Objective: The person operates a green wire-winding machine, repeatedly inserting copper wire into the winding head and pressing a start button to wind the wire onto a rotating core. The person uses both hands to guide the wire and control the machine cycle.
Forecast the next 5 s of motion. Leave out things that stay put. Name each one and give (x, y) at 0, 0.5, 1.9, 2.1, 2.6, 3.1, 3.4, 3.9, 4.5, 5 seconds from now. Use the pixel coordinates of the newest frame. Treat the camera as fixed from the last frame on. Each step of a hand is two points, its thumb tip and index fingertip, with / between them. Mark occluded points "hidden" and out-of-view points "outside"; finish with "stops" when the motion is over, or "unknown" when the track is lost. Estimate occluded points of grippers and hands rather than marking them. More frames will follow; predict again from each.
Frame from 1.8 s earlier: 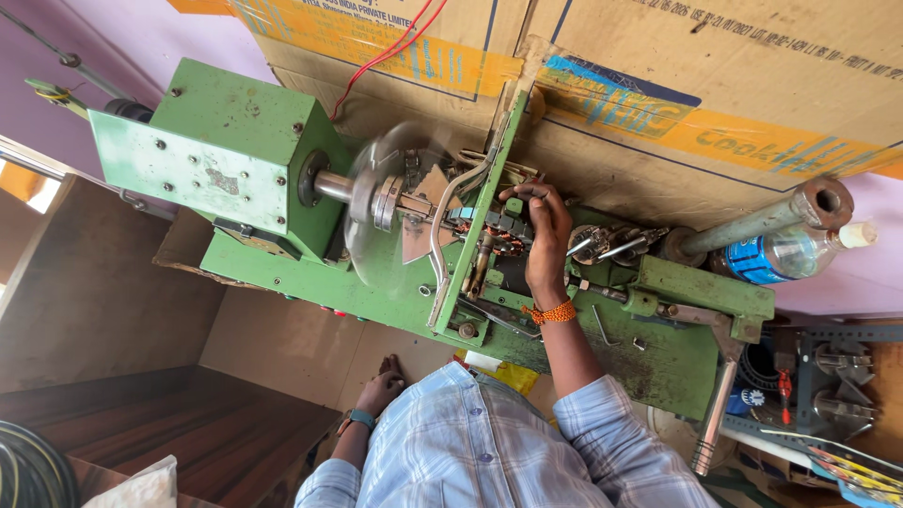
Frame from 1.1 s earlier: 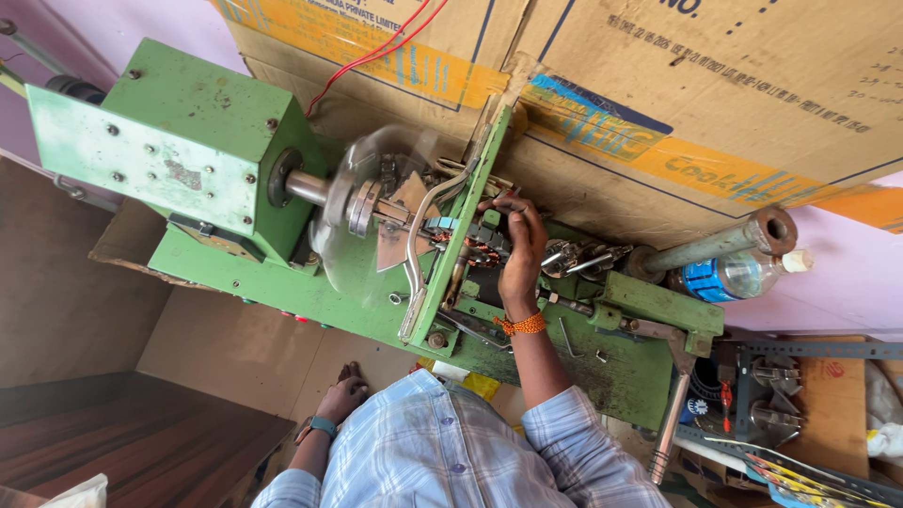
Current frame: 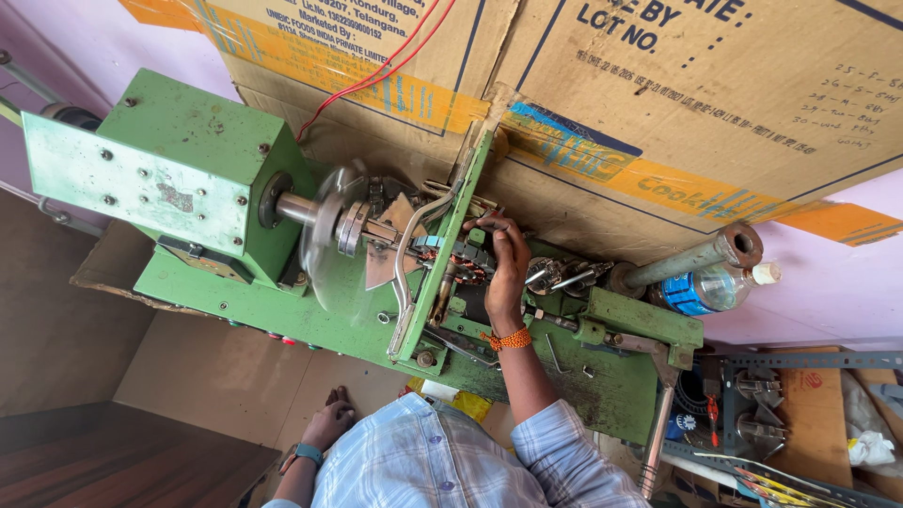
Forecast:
copper-wound stator core: (457, 258) (457, 258) (457, 258) (457, 258) (457, 258) (457, 258) (457, 258) (457, 258) (457, 258) (482, 248)
steel lever handle: (657, 440) (657, 440) (657, 440) (657, 440) (657, 440) (657, 440) (650, 440) (687, 436) (725, 402) hidden
curved steel winding flyer arm: (325, 223) (325, 223) (325, 223) (325, 223) (289, 224) (319, 219) (305, 278) (315, 271) (321, 277) (327, 272)
left hand: (360, 406)/(357, 399) (363, 406)/(359, 401) (363, 404)/(359, 397) (344, 400)/(341, 392) (326, 250)/(326, 236) (378, 264)/(351, 257) (379, 354)/(375, 321) (383, 385)/(394, 329) (393, 372)/(403, 329) (400, 364)/(404, 314)
right hand: (499, 232)/(478, 228) (530, 263)/(506, 244) (505, 182)/(495, 169) (546, 239)/(533, 232) (688, 337)/(682, 322) (705, 465)/(704, 444) (679, 452)/(683, 443) (723, 458)/(716, 466) (646, 283)/(633, 264) (486, 251)/(479, 243)

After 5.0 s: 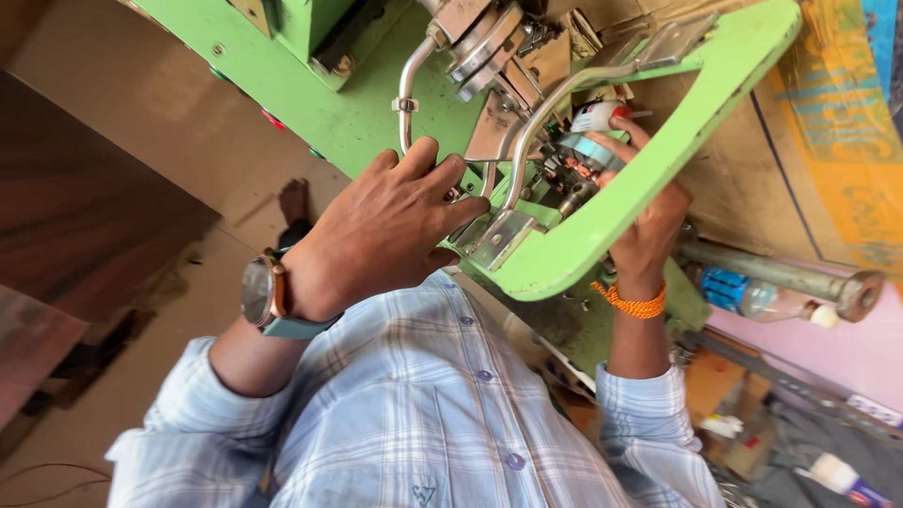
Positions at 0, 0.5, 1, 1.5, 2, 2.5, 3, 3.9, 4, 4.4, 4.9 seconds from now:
copper-wound stator core: (593, 162) (606, 174) (611, 171) (615, 173) (610, 166) (632, 164) (665, 148) (634, 157) (619, 154) (609, 152) (576, 160)
left hand: (446, 260)/(477, 207) (454, 270)/(484, 193) (347, 102)/(365, 93) (558, 153)/(550, 88) (555, 142)/(562, 115) (584, 147)/(579, 77) (587, 135)/(579, 99) (553, 137)/(554, 136) (551, 136)/(554, 133) (553, 148)/(554, 114) (529, 162)/(528, 137)
right hand: (605, 175)/(600, 159) (622, 178)/(615, 140) (622, 166)/(622, 137) (628, 168)/(629, 134) (624, 165)/(628, 130) (682, 180)/(684, 150) (689, 175)/(692, 152) (650, 163)/(660, 135) (647, 173)/(652, 129) (628, 162)/(639, 118) (713, 356)/(705, 353)

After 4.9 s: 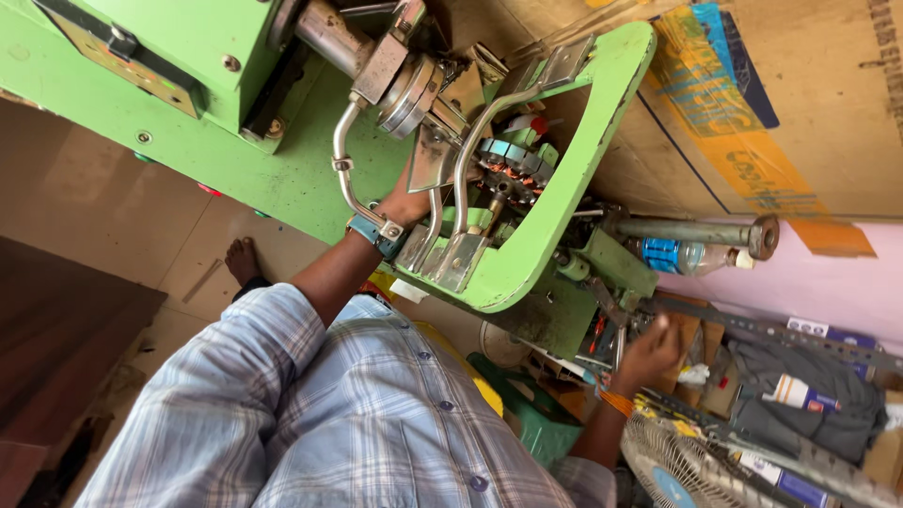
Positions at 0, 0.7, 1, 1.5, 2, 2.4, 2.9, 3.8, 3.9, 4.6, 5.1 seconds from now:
copper-wound stator core: (514, 168) (514, 168) (514, 168) (518, 161) (523, 148) (515, 148) (510, 145) (484, 152) (480, 153) (503, 180) (503, 180)
steel lever handle: (621, 346) (592, 351) (605, 360) (633, 381) (674, 411) stops
curved steel winding flyer arm: (341, 164) (341, 164) (341, 164) (341, 164) (342, 171) (352, 152) (352, 82) stops
left hand: (472, 178)/(466, 155) (470, 171)/(463, 134) (468, 172)/(468, 134) (322, 201)/(326, 195) (400, 235)/(403, 219) (385, 236)/(414, 212) (272, 230)/(258, 214) (299, 260)/(299, 251) (299, 270)/(299, 263) (296, 265)/(296, 258) (301, 287)/(300, 274)
right hand: (669, 313)/(662, 312) (603, 355)/(598, 360) (553, 192)/(566, 165) (507, 158)/(509, 141) (499, 154)/(518, 137) (495, 153)/(514, 140) (506, 159)/(520, 145) (477, 157)/(498, 149) (471, 157)/(489, 148) (595, 171)/(531, 142) (559, 152)/(535, 141)

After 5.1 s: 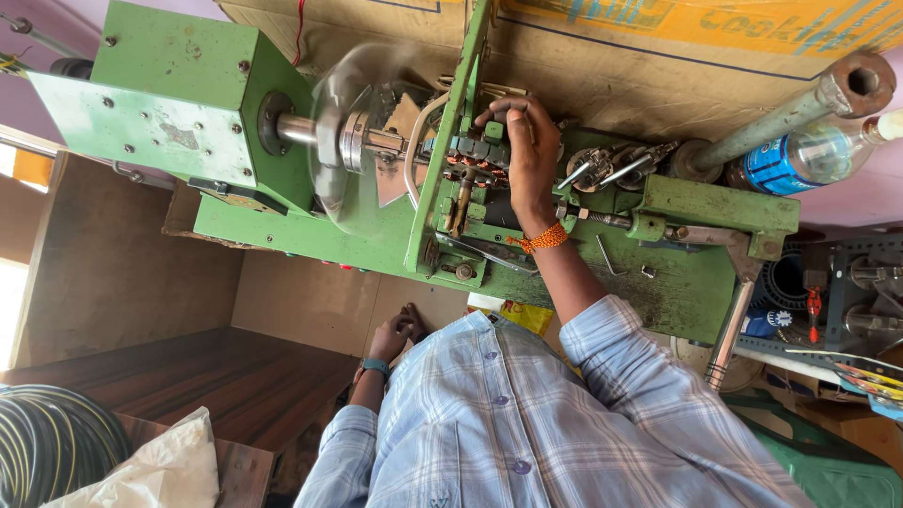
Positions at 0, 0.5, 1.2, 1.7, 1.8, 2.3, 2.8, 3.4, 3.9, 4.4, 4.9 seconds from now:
right hand: (513, 108)/(491, 110) (520, 110)/(509, 125) (515, 117)/(504, 137) (516, 116)/(511, 138) (517, 116)/(512, 137) (512, 117)/(505, 137) (515, 116)/(516, 138) stops

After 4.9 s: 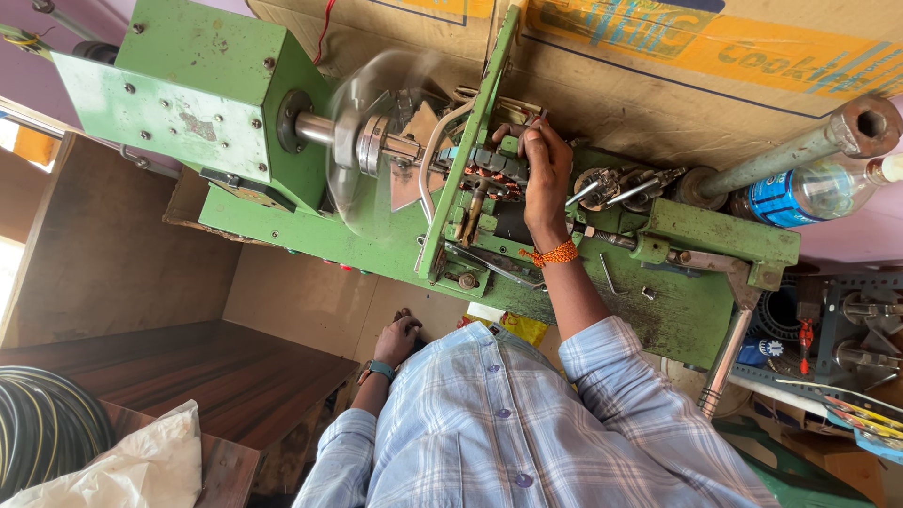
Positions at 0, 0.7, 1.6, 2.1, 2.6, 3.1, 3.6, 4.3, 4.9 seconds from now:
steel lever handle: (724, 363) (724, 363) (724, 363) (724, 363) (724, 363) (724, 363) (724, 363) (724, 363) (733, 346)
left hand: (420, 325)/(422, 321) (420, 326)/(422, 321) (418, 329)/(418, 324) (418, 329)/(419, 323) (418, 329)/(418, 321) (418, 328)/(418, 321) (410, 327)/(410, 321) (317, 293)/(323, 281) (302, 167)/(302, 152)
right hand: (533, 132)/(531, 155) (530, 132)/(528, 156) (530, 133)/(531, 156) (532, 131)/(531, 154) (533, 131)/(532, 155) (534, 130)/(532, 154) (537, 128)/(525, 153) (692, 173)/(675, 176) (729, 363)/(740, 372)

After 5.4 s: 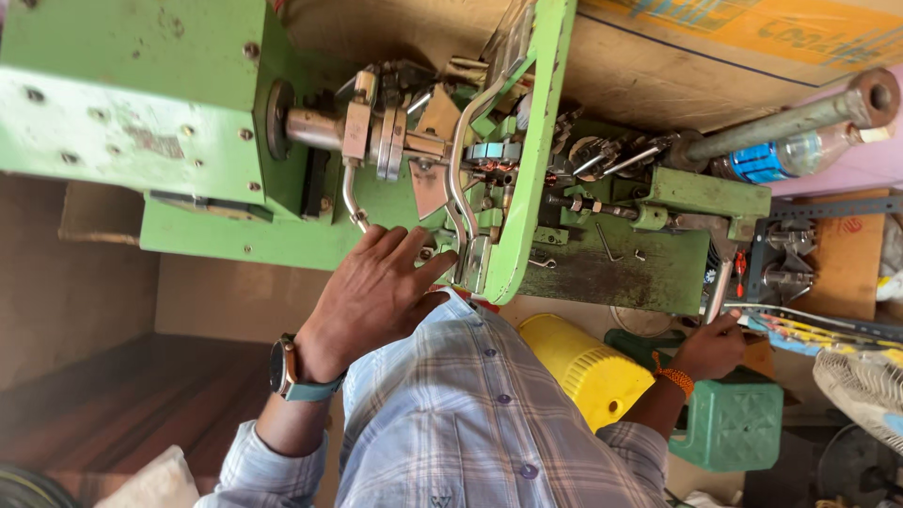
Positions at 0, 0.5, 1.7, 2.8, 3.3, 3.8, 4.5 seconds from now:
copper-wound stator core: (502, 159) (502, 159) (560, 142) (526, 136) (512, 150) stops
steel lever handle: (718, 294) (791, 262) hidden hidden (761, 283) (737, 287) (711, 317)
curved steel winding flyer arm: (353, 205) (360, 201) (374, 206) stops
left hand: (452, 299)/(452, 256) (479, 295)/(469, 246) (411, 185)/(428, 180) (462, 183)/(463, 171) (393, 217)/(402, 216) (360, 224)/(372, 224) (343, 138)/(376, 151)
right hand: (735, 309)/(716, 323) (882, 264)/(855, 277) (578, 138)/(564, 113) (543, 136)/(528, 110) (792, 293)/(786, 310) (768, 303)/(754, 322) (674, 182)/(691, 158)

